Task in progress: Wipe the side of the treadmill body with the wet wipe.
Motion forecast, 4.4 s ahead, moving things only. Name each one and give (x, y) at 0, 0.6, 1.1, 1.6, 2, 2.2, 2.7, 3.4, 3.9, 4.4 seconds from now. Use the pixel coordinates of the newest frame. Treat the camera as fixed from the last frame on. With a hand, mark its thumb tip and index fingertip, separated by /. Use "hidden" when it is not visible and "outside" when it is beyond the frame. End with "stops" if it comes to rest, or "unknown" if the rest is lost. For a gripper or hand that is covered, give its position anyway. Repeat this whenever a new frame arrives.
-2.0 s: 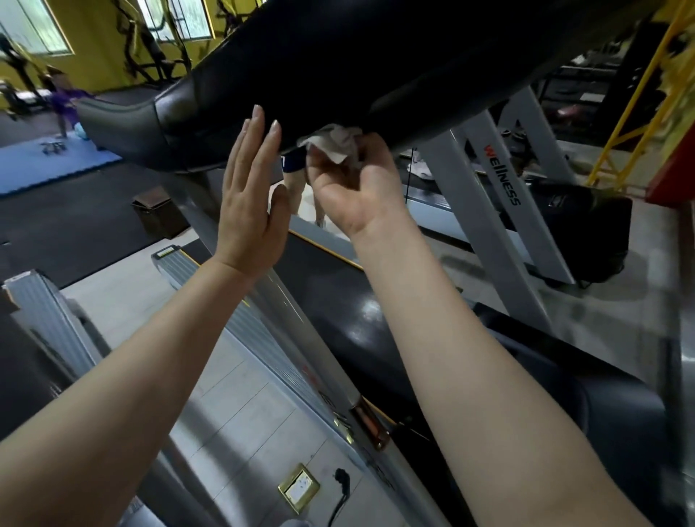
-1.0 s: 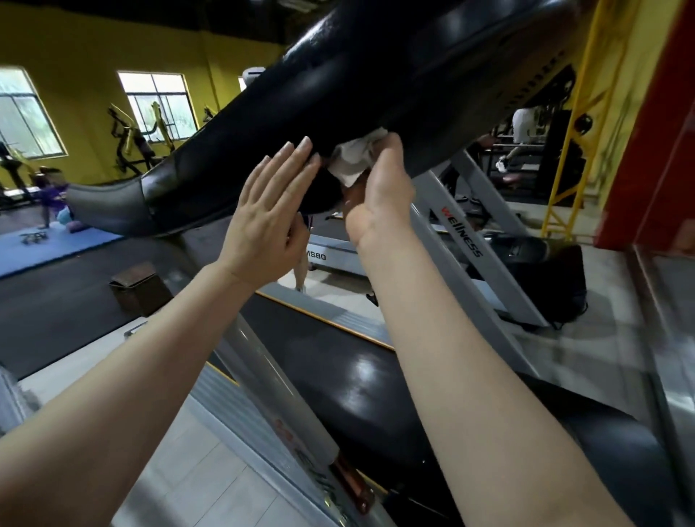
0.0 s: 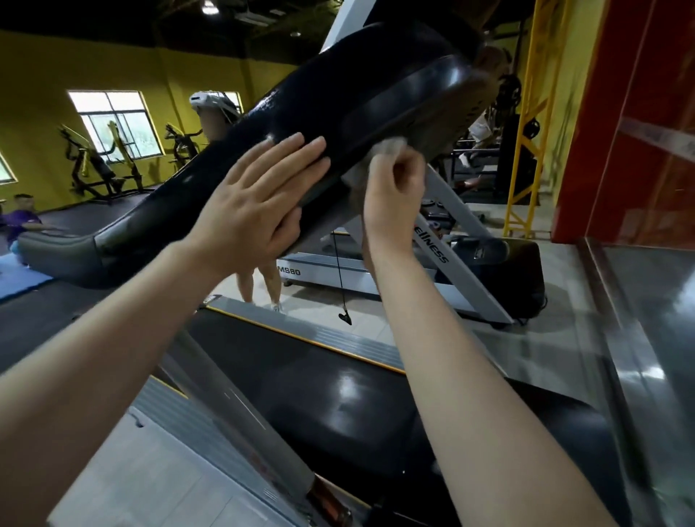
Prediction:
crumpled white wet wipe: (384, 151) (442, 89) (392, 174) (301, 247) (286, 250) (270, 257) (284, 264) (295, 258) (314, 245) (381, 187)
left hand: (295, 197)/(320, 156) (316, 160)/(358, 122) (315, 162)/(359, 125) (318, 161)/(359, 124) (319, 158)/(356, 127) (317, 158)/(357, 125) (318, 157)/(356, 126) (316, 160)/(354, 130) (317, 160)/(356, 130) (375, 130)/(416, 107)
right hand: (374, 160)/(378, 159) (431, 116)/(437, 103) (381, 182)/(384, 184) (312, 238)/(310, 242) (281, 248)/(286, 247) (273, 260)/(273, 257) (288, 265)/(291, 254) (304, 257)/(308, 253) (326, 237)/(319, 233) (389, 186)/(381, 184)

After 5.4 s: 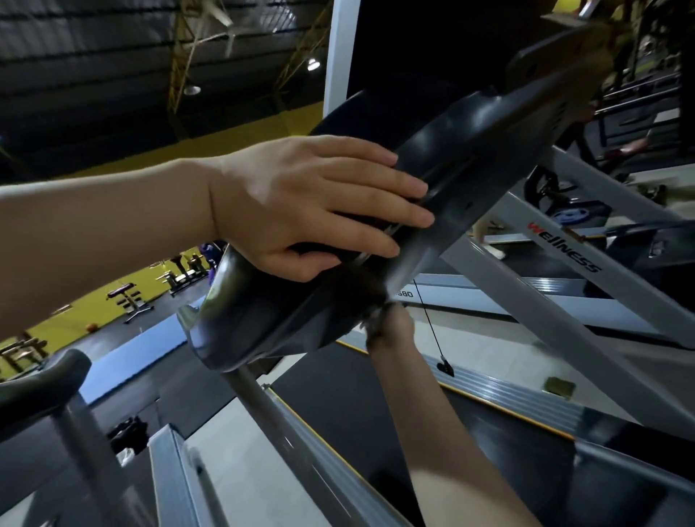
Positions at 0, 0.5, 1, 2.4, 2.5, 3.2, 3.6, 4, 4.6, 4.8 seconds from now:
crumpled white wet wipe: (372, 316) (417, 273) (479, 211) (383, 312) (394, 302) (508, 194) (509, 170) (385, 331) (316, 432) (292, 432)
left hand: (358, 236)/(400, 228) (365, 242)/(420, 216) (363, 225)/(401, 132) (433, 198)/(436, 206) (431, 204)/(428, 212) (441, 202)/(447, 207) (445, 180)/(474, 169) (363, 207)/(408, 165) (241, 428)/(258, 390) (238, 457)/(251, 416)

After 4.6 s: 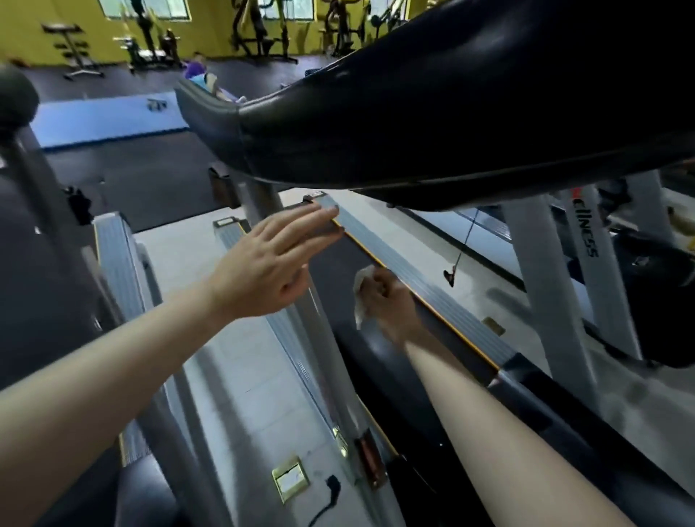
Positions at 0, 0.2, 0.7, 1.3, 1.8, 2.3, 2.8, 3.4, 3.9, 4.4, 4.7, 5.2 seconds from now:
crumpled white wet wipe: (362, 293) (324, 281) (330, 368) (368, 418) (384, 458) (399, 501) outside outside outside outside outside outside
left hand: (300, 258)/(335, 226) (263, 283)/(287, 248) (283, 310)/(306, 293) (349, 377)/(339, 376) (373, 450)/(375, 433) (376, 506)/(387, 492) outside outside outside outside outside outside
right hand: (361, 279)/(360, 287) (319, 275)/(320, 284) (333, 377)/(330, 361) (365, 431)/(364, 412) (378, 475)/(375, 458) (390, 511)/(389, 494) outside outside outside outside outside outside

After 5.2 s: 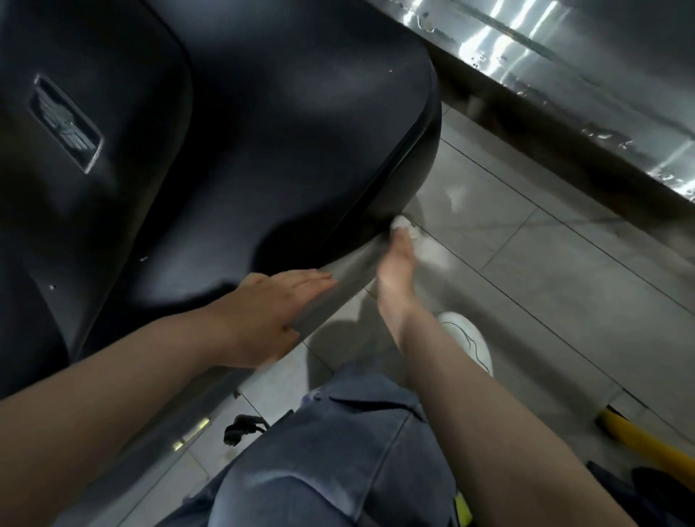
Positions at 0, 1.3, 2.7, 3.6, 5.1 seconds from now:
crumpled white wet wipe: (403, 226) (273, 360) outside outside hidden
left hand: (299, 322)/(341, 267) (32, 426)/(76, 384) unknown
right hand: (398, 225)/(377, 224) (274, 350)/(276, 338) outside outside unknown

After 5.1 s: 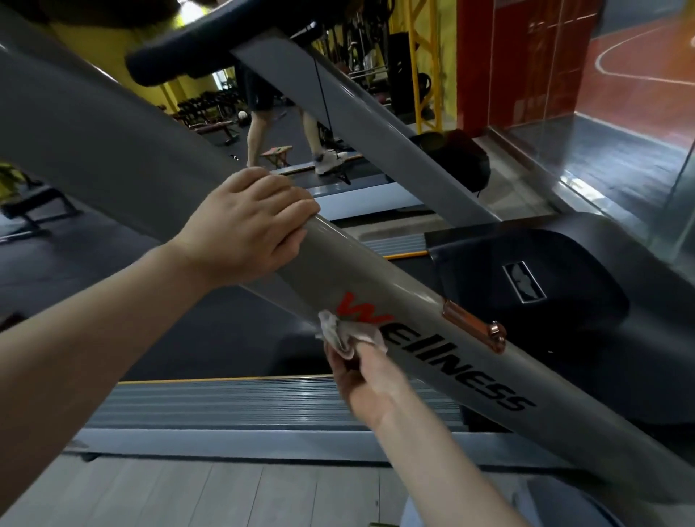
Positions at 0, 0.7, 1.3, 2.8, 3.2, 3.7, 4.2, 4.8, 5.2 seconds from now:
crumpled white wet wipe: (346, 334) (303, 326) (262, 245) hidden hidden outside outside outside outside
left hand: (301, 218)/(310, 202) (229, 170)/(237, 148) (168, 155)/(187, 115) outside outside outside outside outside outside
right hand: (328, 329)/(326, 321) (299, 316)/(306, 302) (259, 230)/(265, 223) (36, 132)/(25, 126) (5, 148)/outside (20, 183)/outside outside (33, 115)/outside (32, 117)/outside

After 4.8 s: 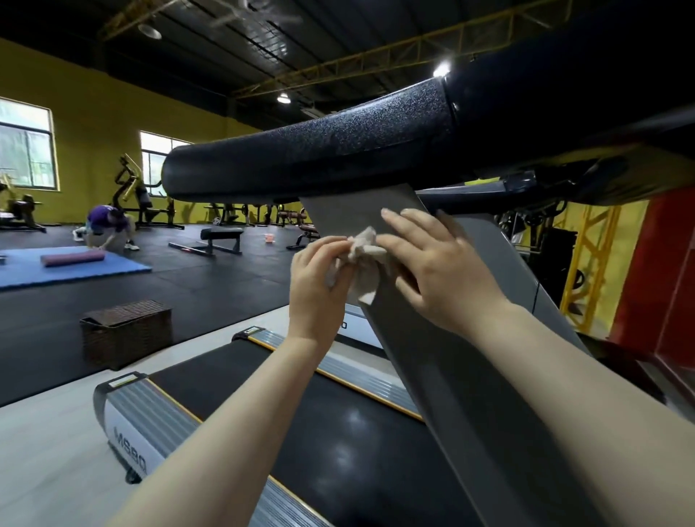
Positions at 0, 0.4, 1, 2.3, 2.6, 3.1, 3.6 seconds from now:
crumpled white wet wipe: (366, 261) (308, 216) (365, 320) outside outside outside outside
left hand: (350, 261)/(353, 244) (314, 223)/(322, 214) (364, 321)/(361, 300) outside/(500, 524) outside outside outside
right hand: (398, 272)/(382, 239) (396, 273)/(380, 241) (398, 268)/(384, 241) outside/(630, 519) outside outside outside

